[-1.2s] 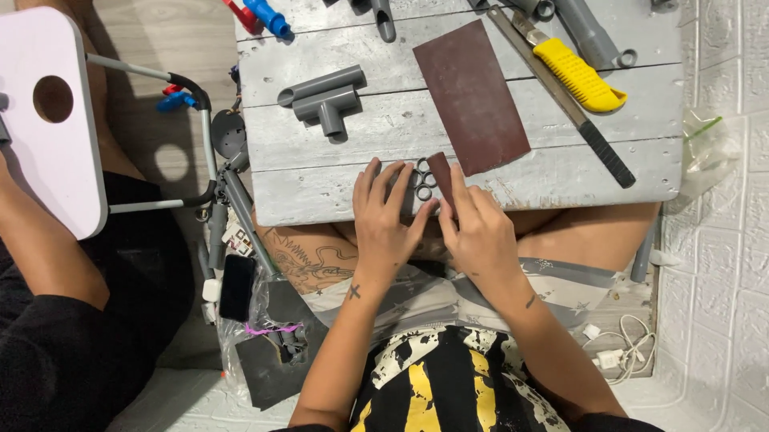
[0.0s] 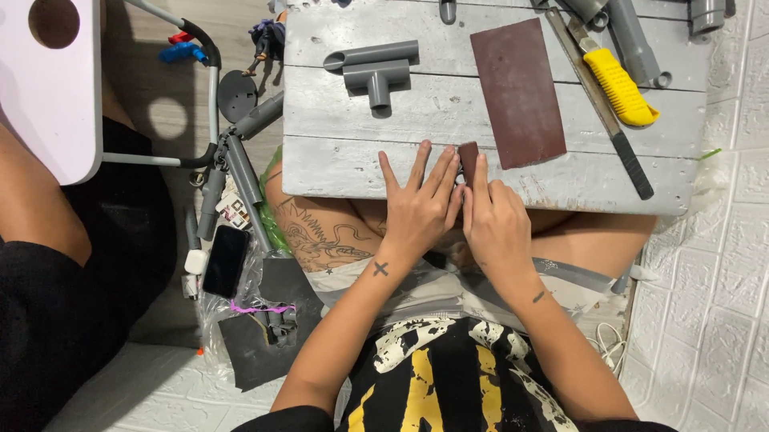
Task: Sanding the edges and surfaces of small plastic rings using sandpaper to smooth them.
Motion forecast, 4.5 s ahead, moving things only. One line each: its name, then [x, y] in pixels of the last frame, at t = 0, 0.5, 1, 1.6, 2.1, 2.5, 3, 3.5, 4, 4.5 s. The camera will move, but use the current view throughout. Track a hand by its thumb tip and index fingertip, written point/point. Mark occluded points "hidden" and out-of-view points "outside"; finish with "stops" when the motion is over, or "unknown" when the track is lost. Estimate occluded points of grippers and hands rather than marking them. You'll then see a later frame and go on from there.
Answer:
small folded brown sandpaper strip: [469, 160] [466, 152] [461, 138] [465, 149] [468, 162] [466, 155] [470, 157] [474, 170] [467, 153] [467, 131]
right hand: [467, 187]/[478, 154] [467, 178]/[476, 144] [463, 165]/[473, 131] [466, 178]/[476, 141] [469, 191]/[479, 156] [467, 182]/[478, 146] [469, 186]/[477, 153] [476, 197]/[482, 164] [468, 179]/[472, 150] [471, 160]/[474, 128]

